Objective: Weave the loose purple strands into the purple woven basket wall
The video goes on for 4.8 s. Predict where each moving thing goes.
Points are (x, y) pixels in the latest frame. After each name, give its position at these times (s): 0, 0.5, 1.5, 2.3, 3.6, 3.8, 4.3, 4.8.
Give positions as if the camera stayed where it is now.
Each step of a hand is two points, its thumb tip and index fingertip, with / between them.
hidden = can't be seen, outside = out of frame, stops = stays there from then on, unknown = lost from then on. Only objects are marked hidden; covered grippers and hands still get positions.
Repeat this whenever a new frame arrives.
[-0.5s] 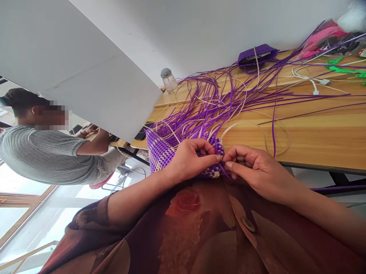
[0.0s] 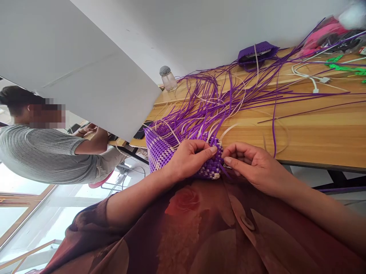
long purple weaving strand: (224, 166) (225, 164) (223, 161) (224, 160) (237, 178) (229, 157) (227, 157) (234, 164)
left hand: (219, 149)/(212, 161) (222, 163)/(216, 163) (220, 162)/(219, 161) (226, 162)/(216, 165) (224, 151)/(218, 154) (225, 154)/(219, 156) (228, 160)/(218, 159) (225, 159)/(216, 159)
right hand: (223, 158)/(226, 162) (231, 166)/(232, 170) (220, 156)/(225, 158) (216, 152)/(225, 157) (238, 176)/(243, 182) (226, 148)/(230, 153) (221, 150)/(226, 152) (241, 168)/(237, 169)

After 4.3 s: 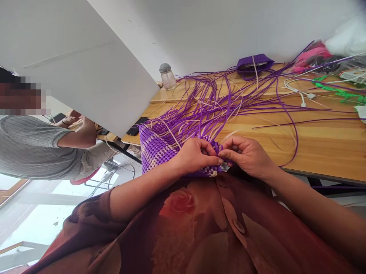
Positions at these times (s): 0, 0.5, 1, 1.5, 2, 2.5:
long purple weaving strand: (223, 158) (230, 165) (226, 156) (221, 156) (222, 156) (223, 158)
right hand: (218, 151)/(222, 153) (236, 169)/(231, 171) (224, 152)/(228, 153) (222, 154)/(223, 156) (225, 157)/(219, 149) (222, 157)/(221, 150)

